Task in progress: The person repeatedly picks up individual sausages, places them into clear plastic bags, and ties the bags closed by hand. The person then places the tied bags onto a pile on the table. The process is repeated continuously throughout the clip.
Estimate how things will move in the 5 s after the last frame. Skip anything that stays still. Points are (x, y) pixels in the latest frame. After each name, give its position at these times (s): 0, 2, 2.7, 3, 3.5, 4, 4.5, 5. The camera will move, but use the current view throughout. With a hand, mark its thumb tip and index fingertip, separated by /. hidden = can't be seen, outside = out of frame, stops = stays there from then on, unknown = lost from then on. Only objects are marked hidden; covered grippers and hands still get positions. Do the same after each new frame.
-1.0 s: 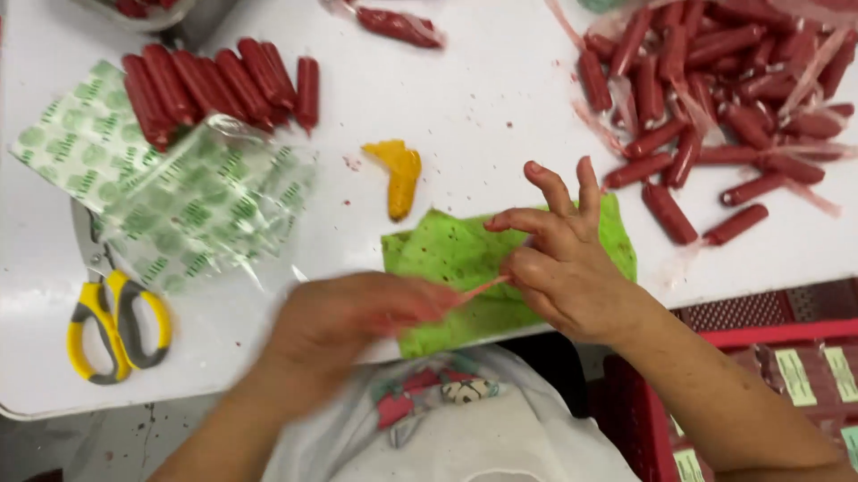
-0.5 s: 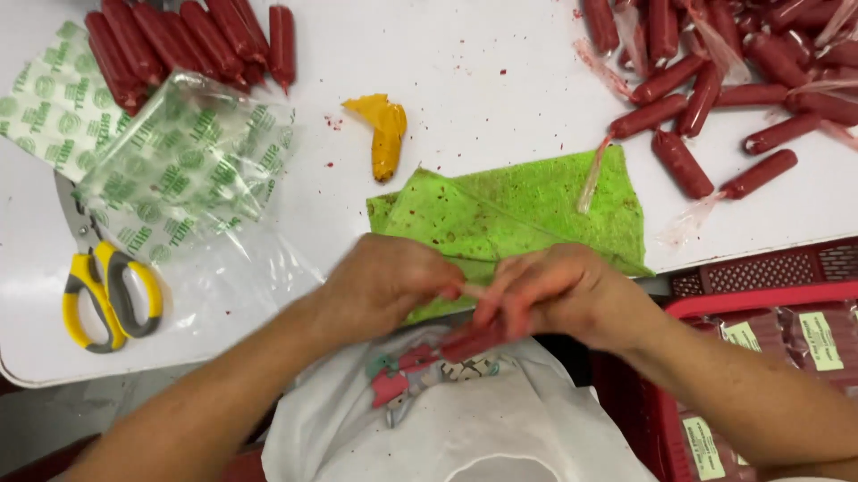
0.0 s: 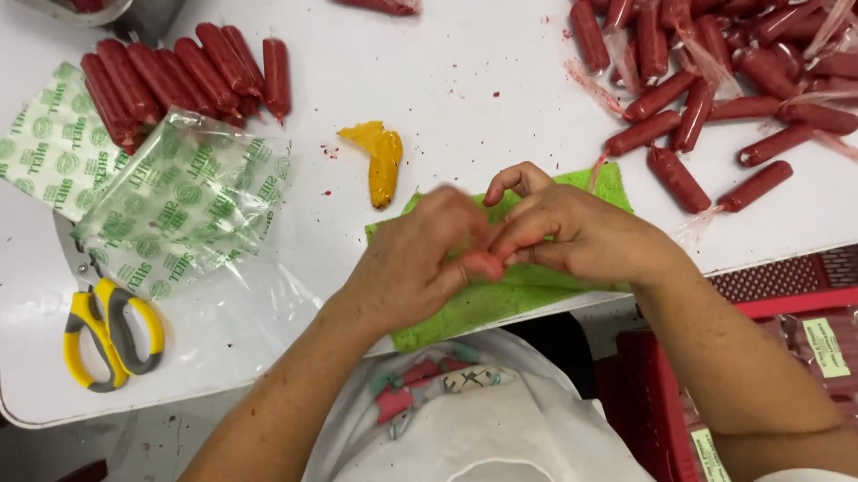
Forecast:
red sausage in clear plastic: (488, 261) (527, 229) (462, 239) (504, 261) (494, 229) (491, 201) hidden hidden
left hand: (492, 259)/(479, 239) (335, 305)/(402, 288) (505, 259)/(515, 290) (500, 238)/(474, 241) (517, 261)/(480, 207) (498, 166)/(479, 179) (340, 43)/(312, 31) (287, 176)/(264, 178)
right hand: (497, 264)/(485, 270) (487, 311)/(489, 307) (508, 236)/(509, 236) (510, 251)/(507, 254) (484, 220)/(497, 198) (492, 206)/(476, 224) (716, 32)/(683, 5) (381, 307)/(341, 315)

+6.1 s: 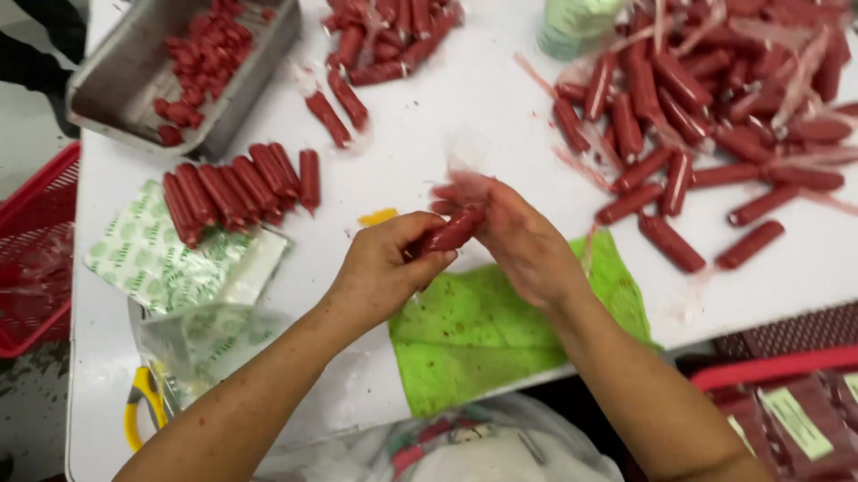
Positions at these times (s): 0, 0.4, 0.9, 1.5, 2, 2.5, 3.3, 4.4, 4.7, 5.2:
red sausage in clear plastic: (449, 233) (465, 276) (493, 337) (497, 329) (526, 307) (519, 293) (827, 136) hidden hidden hidden
red sausage in clear plastic: (328, 119) (328, 119) (328, 119) (328, 119) (328, 119) (328, 119) (338, 133) (531, 321) (538, 310) (531, 325)
left hand: (445, 258)/(444, 228) (482, 229)/(508, 221) (427, 373)/(479, 386) (521, 325)/(529, 332) (555, 346)/(526, 298) (519, 282)/(513, 268) (327, 114)/(325, 114) (557, 320)/(559, 345) (410, 364)/(464, 362) (519, 406)/(543, 419)
right hand: (501, 225)/(463, 190) (484, 233)/(473, 236) (494, 372)/(487, 370) (537, 299)/(542, 294) (539, 312)/(527, 316) (518, 285)/(541, 264) (842, 96)/(834, 85) (554, 320)/(538, 329) (532, 371)/(538, 384) (538, 399)/(540, 392)

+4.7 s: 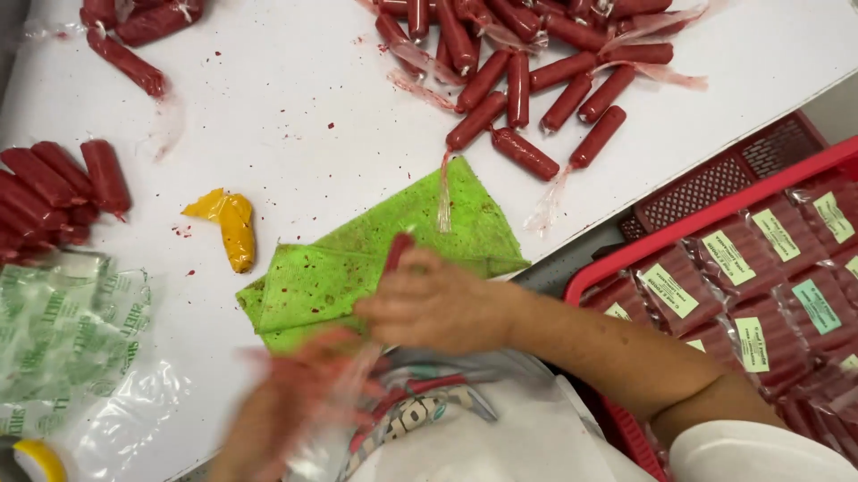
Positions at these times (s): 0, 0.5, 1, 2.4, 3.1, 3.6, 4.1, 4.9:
red sausage in clear plastic: (397, 258) (396, 275) (357, 405) (384, 287) (580, 17) hidden hidden hidden
red sausage in clear plastic: (524, 153) (524, 153) (524, 153) (524, 153) (524, 153) (499, 183) (504, 168) (504, 168)
red sausage in clear plastic: (476, 120) (476, 120) (476, 120) (476, 120) (476, 120) (476, 120) (497, 82) (487, 94)
red sausage in clear plastic: (598, 137) (598, 137) (598, 137) (598, 137) (598, 137) (598, 137) (580, 142) (594, 131)
left hand: (247, 359)/(335, 331) (379, 364)/(418, 365) (370, 345)/(374, 353) (386, 273)/(401, 286) (373, 248)/(381, 198) (440, 192)/(448, 169) (485, 112)/(494, 72) (146, 56)/(111, 66)
right hand: (376, 329)/(386, 339) (403, 349)/(404, 342) (413, 361)/(415, 374) (388, 279)/(364, 247) (555, 24)/(584, 12) (526, 155)/(528, 136) (587, 112)/(588, 90) (489, 260)/(464, 244)

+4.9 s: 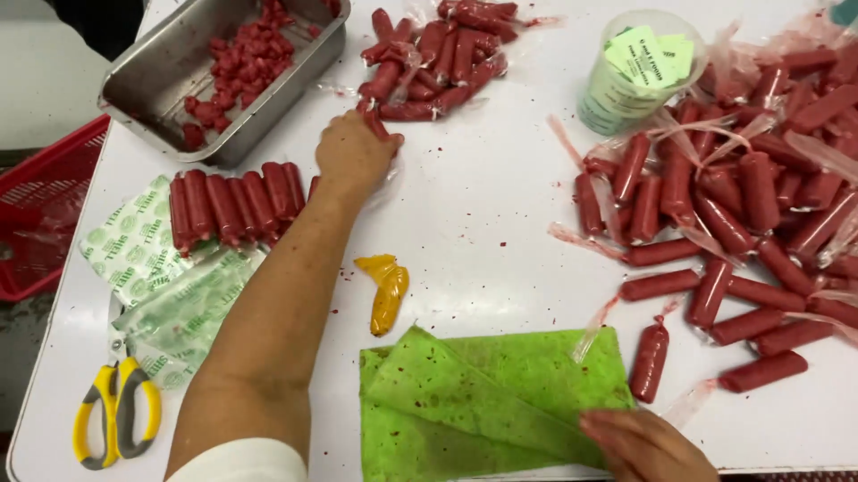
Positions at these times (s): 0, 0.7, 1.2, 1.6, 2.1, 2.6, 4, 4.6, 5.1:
red sausage in clear plastic: (374, 126) (495, 394) (487, 399) outside (473, 378) (503, 425) (757, 217) hidden hidden
red sausage in clear plastic: hidden hidden hidden hidden hidden hidden (385, 87) (484, 364) (488, 469)
left hand: (391, 137)/(361, 132) (447, 353)/(504, 323) (349, 416)/(375, 405) outside (488, 406)/(482, 427) (493, 446)/(488, 406) (419, 128)/(417, 111) (496, 340)/(486, 305) outside
right hand: (603, 451)/(585, 423) (494, 389)/(479, 375) (474, 456)/(493, 457) outside (495, 394)/(502, 387) (506, 430)/(497, 440) (612, 333)/(604, 322) (498, 322)/(482, 323) (484, 452)/(489, 451)

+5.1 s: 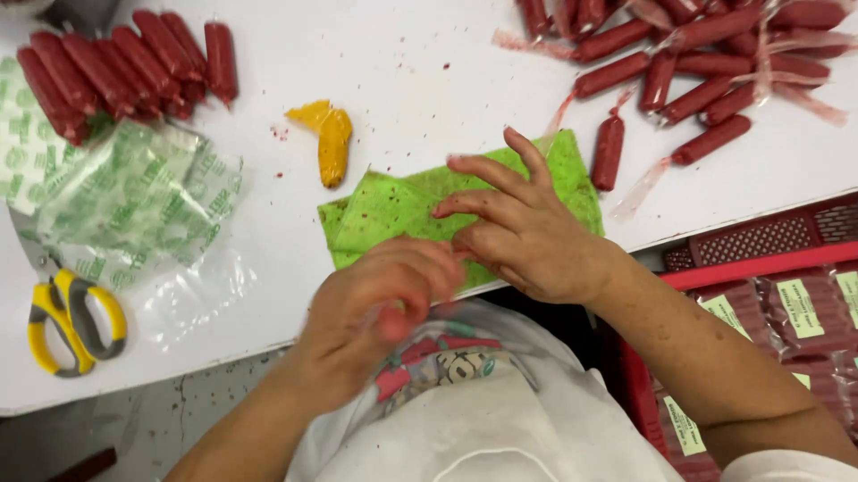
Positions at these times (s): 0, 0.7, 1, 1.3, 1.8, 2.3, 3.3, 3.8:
red sausage in clear plastic: (463, 252) (432, 334) (434, 183) (474, 234) (468, 200) (481, 209) hidden hidden
red sausage in clear plastic: outside outside outside outside outside outside (499, 110) (449, 219)
left hand: (409, 285)/(409, 277) (437, 286)/(456, 298) (477, 222)/(490, 225) (450, 214)/(443, 216) (494, 250)/(453, 225) (480, 217)/(502, 212) (473, 128)/(474, 85) (471, 110)/(488, 122)
right hand: (458, 245)/(464, 248) (500, 282)/(479, 300) (477, 206)/(476, 207) (476, 234)/(472, 233) (466, 199)/(467, 187) (474, 215)/(462, 207) (574, 10)/(543, 13) (468, 160)/(457, 161)

